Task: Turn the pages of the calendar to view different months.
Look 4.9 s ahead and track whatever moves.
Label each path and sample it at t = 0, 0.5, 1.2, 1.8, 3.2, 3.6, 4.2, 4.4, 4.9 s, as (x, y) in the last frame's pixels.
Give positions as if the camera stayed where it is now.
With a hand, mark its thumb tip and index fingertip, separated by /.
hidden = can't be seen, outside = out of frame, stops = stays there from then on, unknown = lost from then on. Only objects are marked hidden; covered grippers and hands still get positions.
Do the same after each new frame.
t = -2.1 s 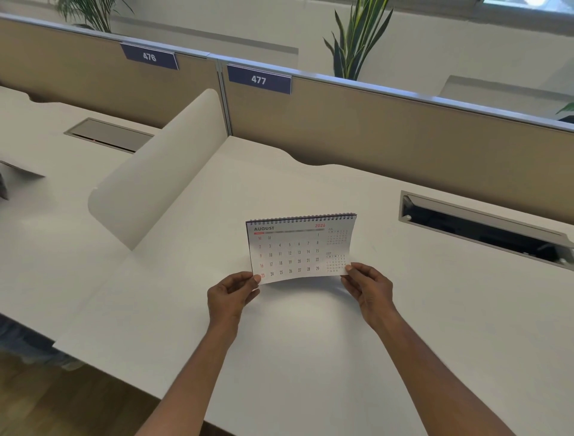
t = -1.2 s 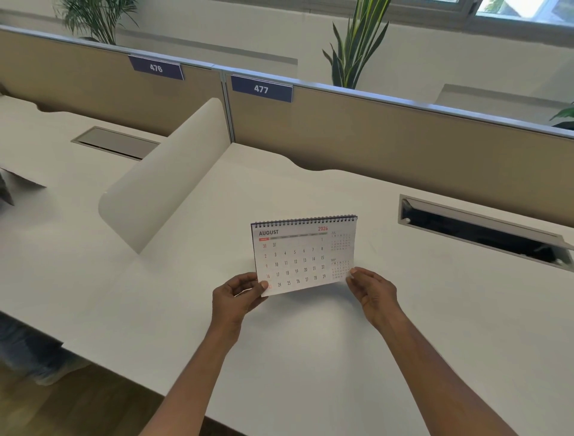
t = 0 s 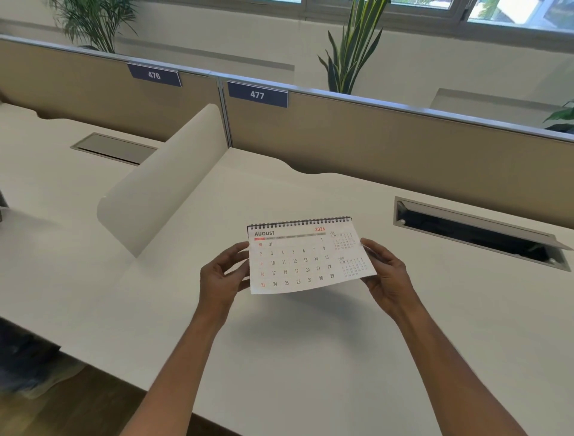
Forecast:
left hand: (250, 261)/(249, 245) (249, 222)/(246, 214) (250, 223)/(250, 224) (248, 224)/(247, 225) (264, 276)/(254, 278) (260, 283)/(255, 281) (253, 277)/(251, 272) (253, 278)/(250, 272) (247, 262)/(246, 247)
right hand: (361, 254)/(359, 243) (357, 220)/(355, 216) (349, 215)/(346, 214) (350, 216)/(347, 215) (342, 269)/(345, 268) (345, 272)/(348, 267) (354, 267)/(355, 263) (355, 266)/(357, 262) (364, 252)/(365, 243)

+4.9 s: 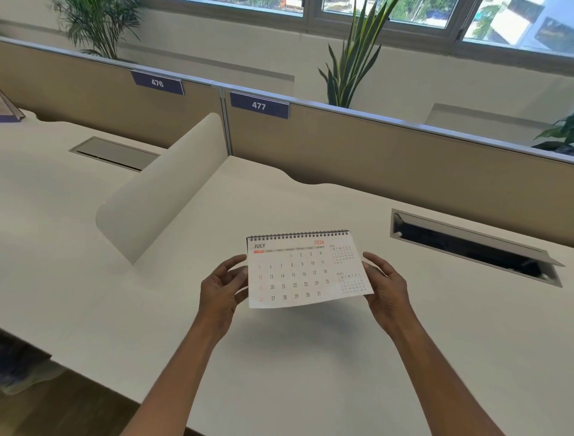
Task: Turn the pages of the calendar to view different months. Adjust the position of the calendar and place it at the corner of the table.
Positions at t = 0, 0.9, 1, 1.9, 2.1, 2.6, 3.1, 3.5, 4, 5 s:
spiral-bound desk calendar: (302, 267) (296, 259) (297, 259) (296, 259) (297, 258) (297, 258) (297, 258) (297, 259) (296, 257) (258, 183)
left hand: (246, 272)/(245, 258) (248, 231)/(249, 230) (248, 232)/(249, 231) (247, 234)/(248, 236) (246, 231)/(248, 238) (248, 230)/(253, 243) (240, 243)/(261, 249) (247, 273)/(249, 256) (261, 286)/(249, 254) (214, 179)/(225, 177)
right hand: (362, 266)/(363, 257) (352, 226)/(347, 226) (351, 228)/(347, 227) (350, 228)/(345, 228) (349, 228)/(341, 232) (348, 229)/(338, 237) (347, 233)/(329, 244) (339, 262)/(333, 247) (342, 274)/(335, 250) (291, 196)/(291, 178)

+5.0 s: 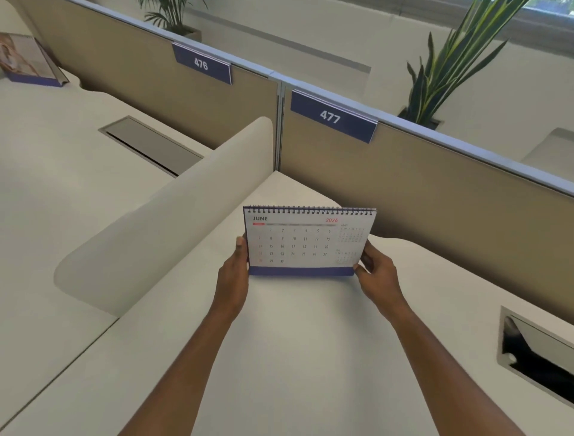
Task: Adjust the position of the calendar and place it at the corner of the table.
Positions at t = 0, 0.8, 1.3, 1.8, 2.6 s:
spiral-bound desk calendar: (307, 242) (300, 228) stops
left hand: (241, 237)/(260, 229) (248, 260)/(247, 230) (252, 261)/(246, 238) (252, 262)/(245, 244) (260, 266)/(235, 244)
right hand: (352, 266)/(358, 236) (347, 264)/(344, 234) (349, 264)/(342, 236) (349, 267)/(341, 244) (360, 269)/(362, 251)

